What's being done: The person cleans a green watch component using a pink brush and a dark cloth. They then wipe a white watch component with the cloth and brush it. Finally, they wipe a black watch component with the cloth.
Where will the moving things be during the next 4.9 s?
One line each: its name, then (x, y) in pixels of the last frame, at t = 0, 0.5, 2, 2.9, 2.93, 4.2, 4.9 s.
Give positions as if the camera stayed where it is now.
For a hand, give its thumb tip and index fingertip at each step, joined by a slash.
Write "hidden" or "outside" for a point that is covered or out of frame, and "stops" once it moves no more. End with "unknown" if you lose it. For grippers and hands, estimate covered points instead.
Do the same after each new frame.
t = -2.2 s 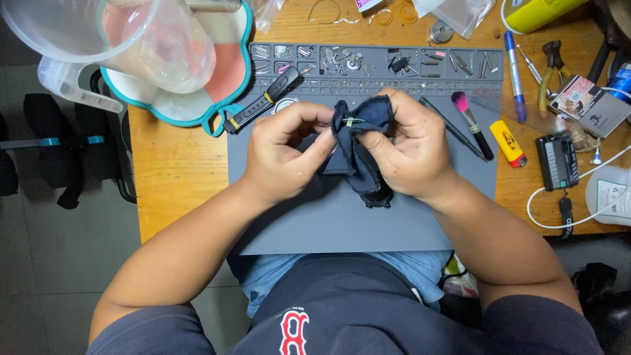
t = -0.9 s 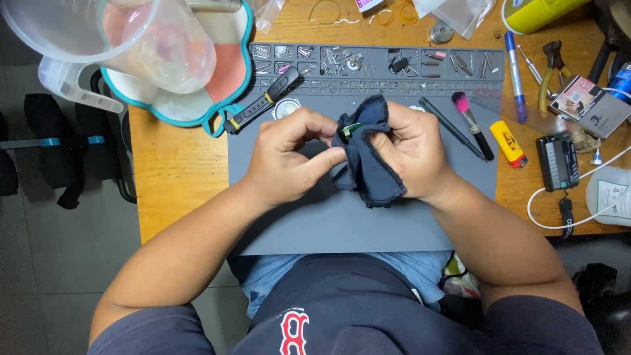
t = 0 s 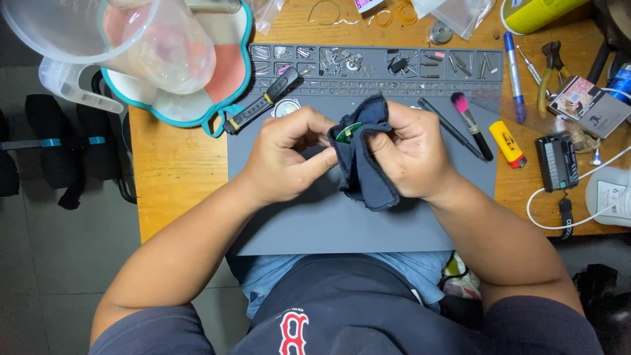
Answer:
dark navy cloth: (364, 158) (348, 153) (348, 143) (356, 149) (356, 151) (348, 148) (357, 145)
green watch circuit board: (348, 133) (356, 119) (354, 128) (365, 121) (366, 121) (360, 123) (359, 119)
left hand: (350, 148)/(344, 138) (335, 123)/(337, 126) (336, 129)/(345, 126) (337, 130)/(346, 121) (339, 131)/(347, 123) (318, 130)/(332, 117) (319, 120)/(342, 113)
right hand: (358, 120)/(353, 134) (355, 123)/(355, 118) (357, 125)/(360, 122) (354, 127)/(357, 123) (358, 124)/(358, 123) (367, 119)/(371, 120) (376, 102)/(376, 113)

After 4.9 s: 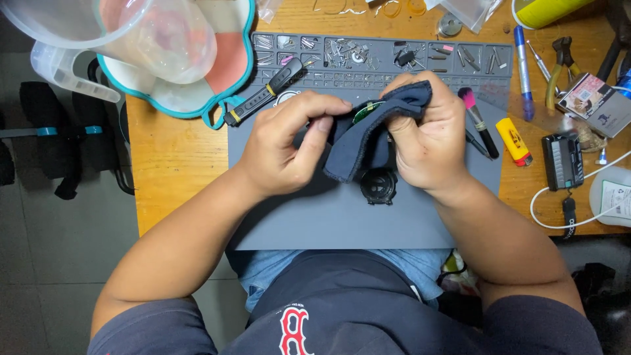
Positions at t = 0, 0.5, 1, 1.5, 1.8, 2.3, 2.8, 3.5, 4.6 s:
dark navy cloth: (363, 140) (368, 138) (368, 148) (364, 154) (365, 156) (368, 147) (363, 155) (365, 151) (312, 205)
green watch circuit board: (366, 112) (362, 114) (358, 132) (355, 139) (356, 137) (364, 135) (355, 136) (355, 125) (366, 149)
left hand: (325, 113)/(349, 107) (350, 125)/(354, 99) (349, 147)/(363, 113) (347, 153)/(366, 121) (348, 150)/(368, 115) (349, 156)/(369, 124) (345, 150)/(366, 118) (347, 141)/(355, 102) (362, 169)/(363, 126)
right hand: (384, 96)/(384, 107) (384, 101)/(378, 107) (365, 137)/(361, 123) (378, 126)/(364, 126) (377, 125)/(367, 127) (354, 153)/(360, 137) (374, 122)/(359, 117) (392, 106)/(385, 102) (367, 170)/(396, 128)

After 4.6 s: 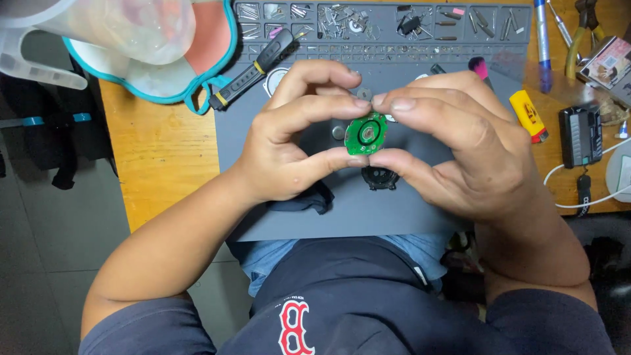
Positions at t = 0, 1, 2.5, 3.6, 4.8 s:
green watch circuit board: (366, 134) (422, 84) (463, 68) hidden (480, 71)
left hand: (362, 157)/(361, 108) (371, 167)/(336, 166) (394, 120)/(417, 81) (410, 112)/(414, 109) (412, 92)/(385, 98)
right hand: (367, 158)/(400, 110) (423, 99)/(437, 60) (457, 78)/(480, 72) unknown

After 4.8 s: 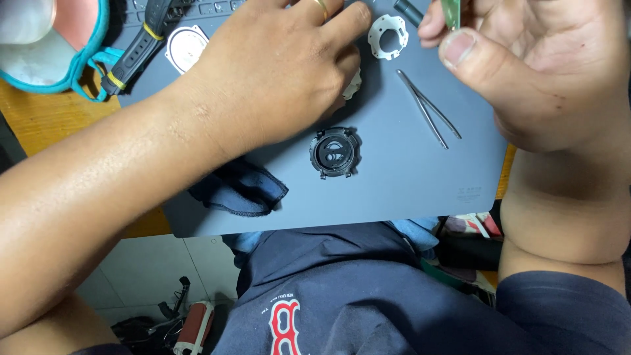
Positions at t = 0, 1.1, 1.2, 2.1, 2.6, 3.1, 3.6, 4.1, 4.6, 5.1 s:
green watch circuit board: (452, 13) (348, 63) (345, 64) (347, 48) (350, 46) (347, 53) (343, 57) (342, 60) (344, 61) (380, 48)
white watch movement module: (352, 85) (352, 85) (352, 85) (348, 75) (349, 77) (353, 67) stops
left hand: (357, 52)/(322, 64) (312, 70)/(302, 19) (316, 84)/(299, 20) (329, 81)/(306, 45) (321, 91)/(317, 38) (331, 72)/(309, 31) (329, 78)/(304, 40) (322, 73)/(299, 44) (319, 75)/(292, 47) (335, 71)/(303, 33)
right hand: (444, 42)/(452, 6) (350, 83)/(352, 25) (347, 87)/(358, 31) (350, 71)/(367, 22) (353, 70)/(368, 22) (349, 81)/(366, 29) (347, 82)/(364, 30) (343, 78)/(359, 34) (340, 81)/(360, 32) (378, 73)/(390, 37)

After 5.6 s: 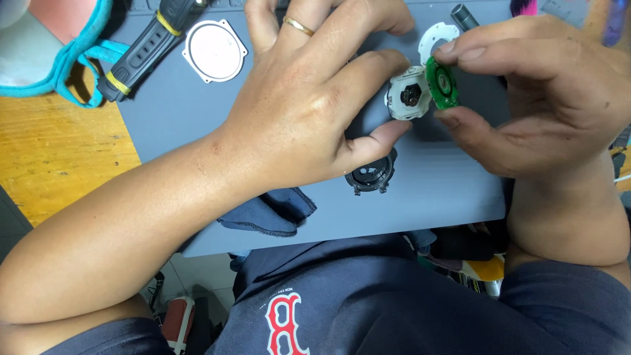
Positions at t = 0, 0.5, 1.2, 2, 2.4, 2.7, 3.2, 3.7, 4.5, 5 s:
green watch circuit board: (442, 84) (430, 94) (422, 92) (427, 88) (428, 88) (426, 87) (429, 87) (432, 88) (420, 100) (422, 101)
white watch movement module: (409, 94) (402, 98) (395, 99) (401, 99) (400, 99) (399, 98) (402, 98) (405, 99) (401, 104) (405, 106)
left hand: (409, 108)/(393, 66) (406, 113)/(387, 75) (400, 119)/(382, 77) (403, 123)/(393, 75) (405, 123)/(392, 74) (404, 122)/(391, 72) (402, 124)/(397, 72) (408, 124)/(401, 70) (418, 111)/(401, 76) (428, 116)/(410, 77)
right hand: (436, 109)/(468, 58) (426, 120)/(450, 72) (420, 112)/(442, 74) (433, 111)/(455, 64) (433, 111)/(459, 64) (429, 110)/(454, 65) (437, 109)/(462, 61) (439, 111)/(455, 62) (421, 128)/(427, 100) (431, 128)/(431, 109)

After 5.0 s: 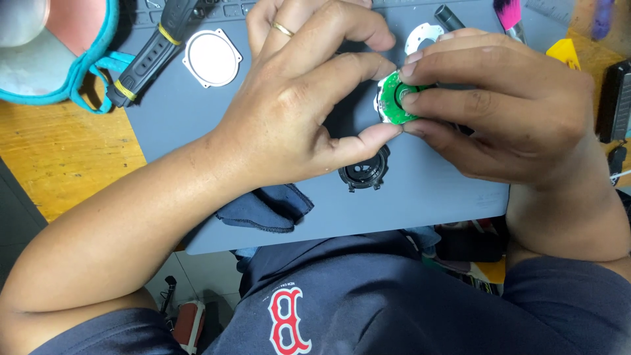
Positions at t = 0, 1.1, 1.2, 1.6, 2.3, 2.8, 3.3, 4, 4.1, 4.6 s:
dark navy cloth: (266, 208) (266, 208) (266, 208) (266, 208) (266, 208) (266, 208) (266, 208) (266, 208) (266, 208) (230, 203)
green watch circuit board: (398, 98) (405, 99) (406, 103) (402, 108) (375, 93) stops
white watch movement module: (382, 103) (385, 106) (387, 109) (387, 115) (369, 106) hidden hidden hidden hidden hidden
silver coin battery: hidden hidden hidden hidden (301, 142) (301, 142) (309, 129) (291, 125) (287, 124) (255, 118)
left hand: (403, 111)/(384, 75) (407, 129)/(398, 74) (407, 133)/(400, 74) (405, 144)/(401, 84) (296, 50)/(299, 11) (353, 112)/(346, 79) (295, 127)/(280, 120) (298, 157)/(298, 153) (316, 146)/(321, 131) (257, 103)/(254, 85)
right hand: (407, 123)/(408, 105) (414, 133)/(448, 80) (410, 131)/(460, 69) (400, 131)/(439, 79) (373, 112)/(380, 99) (428, 74)/(436, 56) (500, 7)/outside (585, 75)/(592, 62) (518, 124)/(509, 101) (236, 261)/(247, 252)

